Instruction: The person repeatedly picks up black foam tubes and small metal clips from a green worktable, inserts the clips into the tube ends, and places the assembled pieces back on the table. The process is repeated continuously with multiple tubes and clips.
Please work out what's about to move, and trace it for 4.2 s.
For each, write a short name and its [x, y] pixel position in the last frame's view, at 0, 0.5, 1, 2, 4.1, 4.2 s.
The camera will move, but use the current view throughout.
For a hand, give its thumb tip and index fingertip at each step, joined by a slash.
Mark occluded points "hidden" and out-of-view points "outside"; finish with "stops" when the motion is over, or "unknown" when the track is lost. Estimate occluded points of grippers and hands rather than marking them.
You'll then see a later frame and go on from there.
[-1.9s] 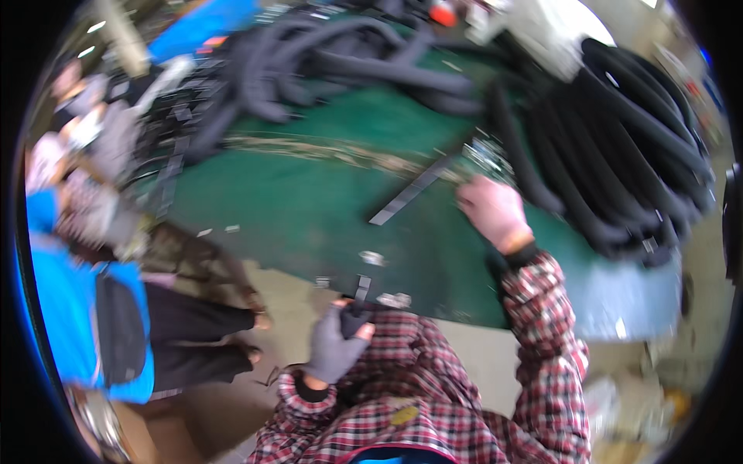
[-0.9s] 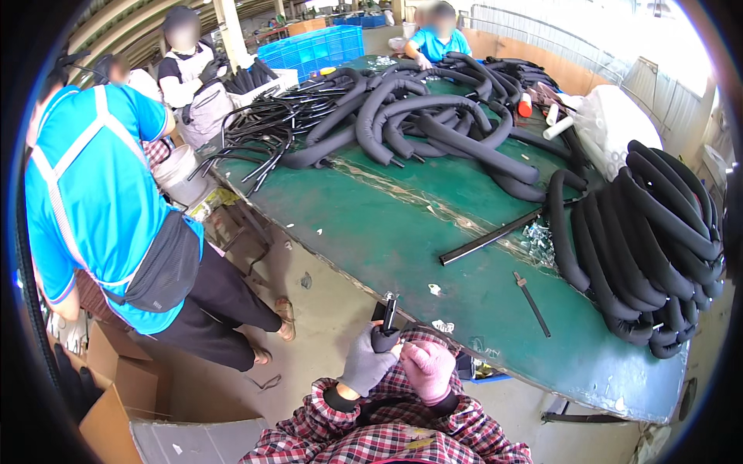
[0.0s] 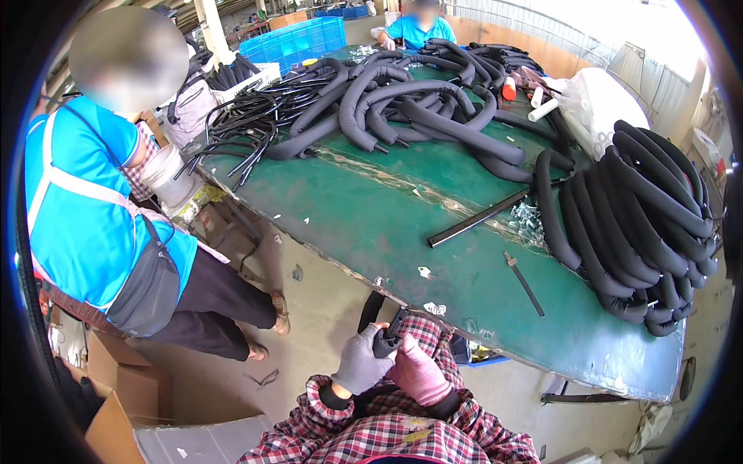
black foam-covered tube: [385, 341] [381, 338] [379, 342] [404, 335] [410, 325] [407, 322]
flat metal insertion tool: [524, 284] [524, 284] [524, 284] [524, 284] [521, 298] [518, 302]
left hand: [397, 349]/[388, 327] [393, 346]/[385, 320] [390, 351]/[383, 323] [419, 336]/[411, 315] [414, 328]/[424, 300] [411, 327]/[422, 300]
right hand: [407, 336]/[378, 336] [406, 339]/[382, 331] [403, 344]/[385, 340] [450, 294]/[431, 296] [524, 304]/[520, 296] [524, 308]/[521, 300]

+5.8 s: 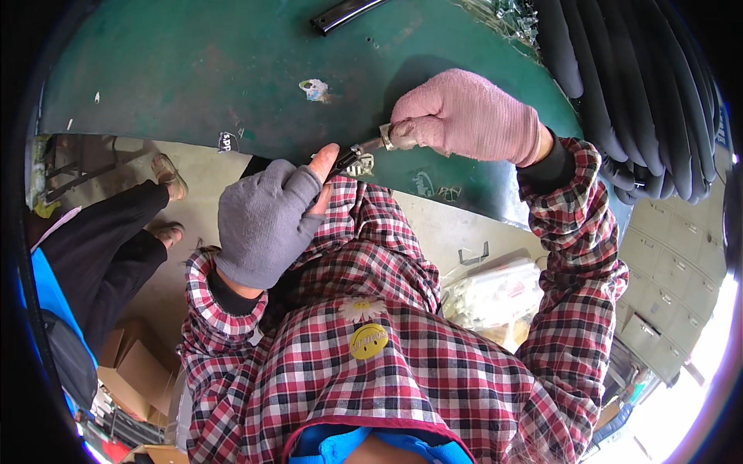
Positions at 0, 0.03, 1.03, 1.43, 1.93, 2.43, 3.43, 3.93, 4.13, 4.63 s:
black foam-covered tube: [325, 180] [325, 181] [326, 181] [236, 218] [183, 355] [592, 57] hidden hidden hidden hidden
black foam-covered tube: hidden hidden hidden hidden hidden hidden [115, 330] [237, 273] [240, 208] [256, 166]
flat metal insertion tool: [409, 131] [408, 132] [387, 140] [467, 74] [475, 72] stops
left hand: [324, 189]/[333, 143] [323, 189]/[333, 142] [321, 185]/[337, 141] [252, 211]/[250, 152] unknown
right hand: [396, 143]/[400, 136] [396, 143]/[401, 136] [379, 146]/[391, 142] [451, 82]/[460, 67] [258, 264]/[230, 236] [561, 62]/[586, 51] [607, 148]/[517, 6] [232, 270]/[217, 246] [379, 117]/[385, 93] outside

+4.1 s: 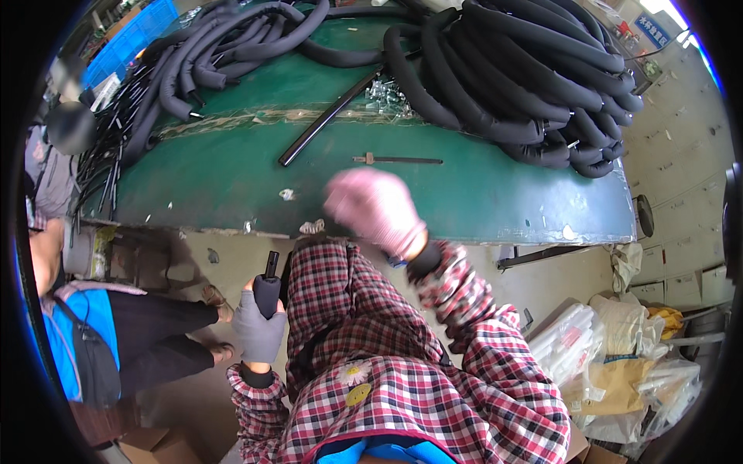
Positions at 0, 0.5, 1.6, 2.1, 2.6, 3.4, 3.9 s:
black foam-covered tube: [266, 296] [275, 267] [261, 260] [254, 262] [251, 253] [263, 267] [282, 273]
small metal clip: hidden hidden hidden [372, 126] [284, 242] [295, 237] [303, 235]
left hand: [277, 305]/[254, 278] [283, 275]/[265, 247] [271, 264]/[253, 238] [265, 268]/[249, 248] [267, 257]/[252, 233] [276, 265]/[258, 244] [296, 269]/[274, 247]
right hand: [334, 211]/[333, 196] [358, 93]/[379, 78] [378, 128]/[375, 124] [379, 117]/[379, 118] [296, 234]/[291, 237] [282, 248]/[267, 255] [318, 216]/[299, 225]

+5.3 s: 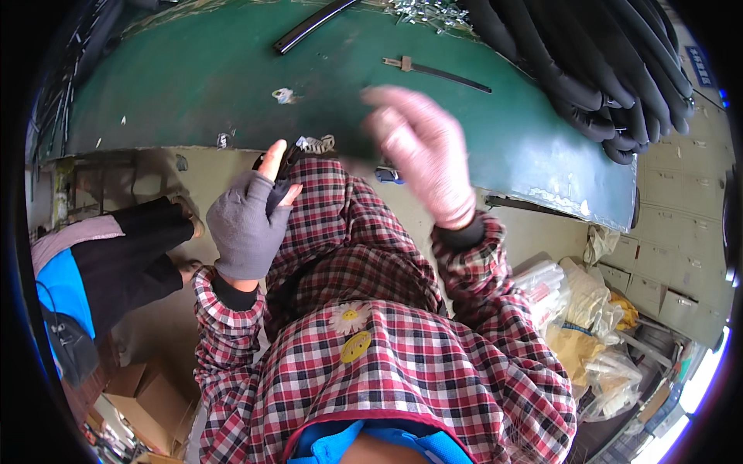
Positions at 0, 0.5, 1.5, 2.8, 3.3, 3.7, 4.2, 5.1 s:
black foam-covered tube: [279, 186] [286, 191] [296, 204] [296, 192] [176, 367] [206, 353] [238, 230] [251, 208]
flat metal insertion tool: [439, 73] [431, 111] [366, 142] [359, 133] [427, 85] stops
small metal clip: [302, 143] [308, 149] [320, 162] hidden hidden hidden hidden hidden
left hand: [293, 187]/[281, 143] [297, 192]/[294, 149] [305, 212]/[306, 157] [298, 201]/[296, 156] [166, 337]/[126, 315] [129, 413]/[95, 376] [266, 246]/[253, 203] [288, 215]/[265, 196]
right hand: [381, 118]/[366, 96] [436, 112]/[433, 105] [356, 149]/[363, 145] [354, 136]/[377, 135] [363, 144]/[362, 132] [322, 199]/[278, 166] [262, 290]/[242, 247] [453, 60]/[439, 62]

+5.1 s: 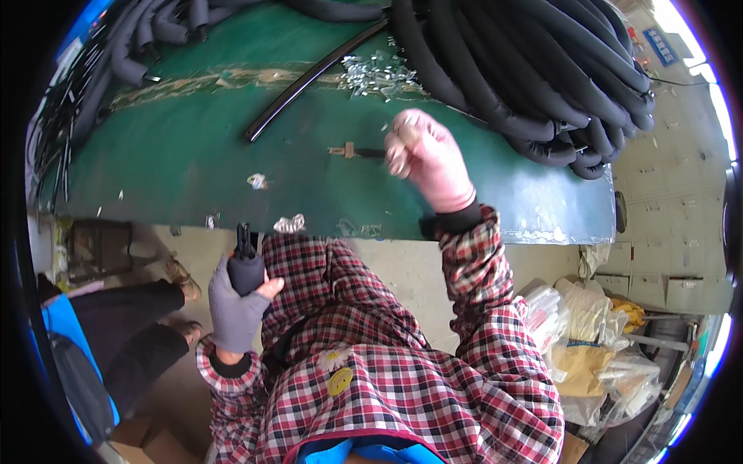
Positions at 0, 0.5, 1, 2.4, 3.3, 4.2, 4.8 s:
black foam-covered tube: [245, 273] [229, 272] [248, 268] [249, 271] [247, 277] [275, 283] [286, 274]
small metal clip: [402, 125] [258, 268] [279, 257] [271, 268] [276, 272] [276, 241] hidden
left hand: [277, 277]/[256, 262] [253, 272]/[241, 255] [271, 268]/[256, 256] [272, 275]/[258, 255] [274, 278]/[258, 260] [293, 277]/[270, 250] [296, 267]/[275, 240]
right hand: [402, 129]/[391, 132] [267, 274]/[261, 269] [276, 268]/[271, 262] [282, 259]/[268, 264] [282, 255]/[258, 266] [281, 231]/[262, 234] [288, 231]/[266, 234]

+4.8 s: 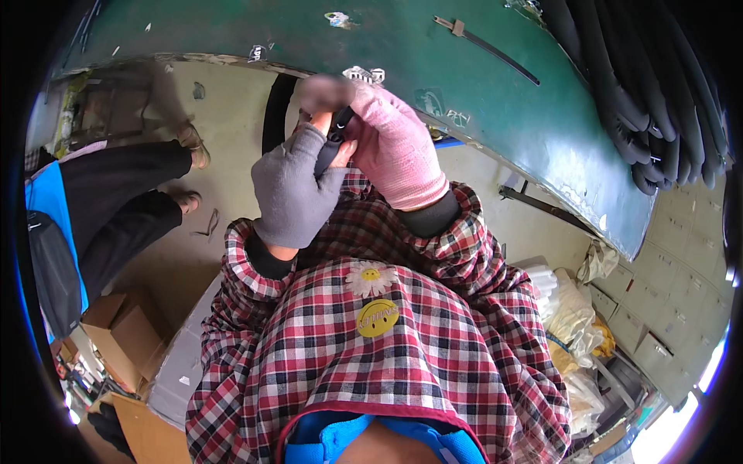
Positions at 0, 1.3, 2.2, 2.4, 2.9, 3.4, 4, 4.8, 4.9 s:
black foam-covered tube: [330, 151] [327, 131] [335, 141] [336, 144] [333, 146] [331, 146] [332, 147] [327, 141] [327, 140]
flat metal insertion tool: [489, 48] [429, 86] [430, 96] [430, 97] [426, 98] [424, 95] [415, 100] [398, 99] [397, 98]
small metal clip: hidden [366, 94] [373, 110] [373, 111] [369, 109] [367, 111] hidden hidden hidden
left hand: [345, 146]/[329, 104] [344, 131]/[352, 82] [349, 149]/[361, 91] [351, 151]/[363, 93] [352, 149]/[361, 97] [351, 151]/[359, 97] [348, 152]/[362, 98] [340, 144]/[355, 95] [339, 143]/[354, 94]
right hand: [362, 90]/[324, 91] [423, 90]/[421, 85] [419, 93]/[426, 93] [416, 94]/[428, 99] [411, 95]/[425, 101] [410, 96]/[420, 97] [410, 101]/[416, 95] [395, 97]/[415, 92] [393, 96]/[413, 91]

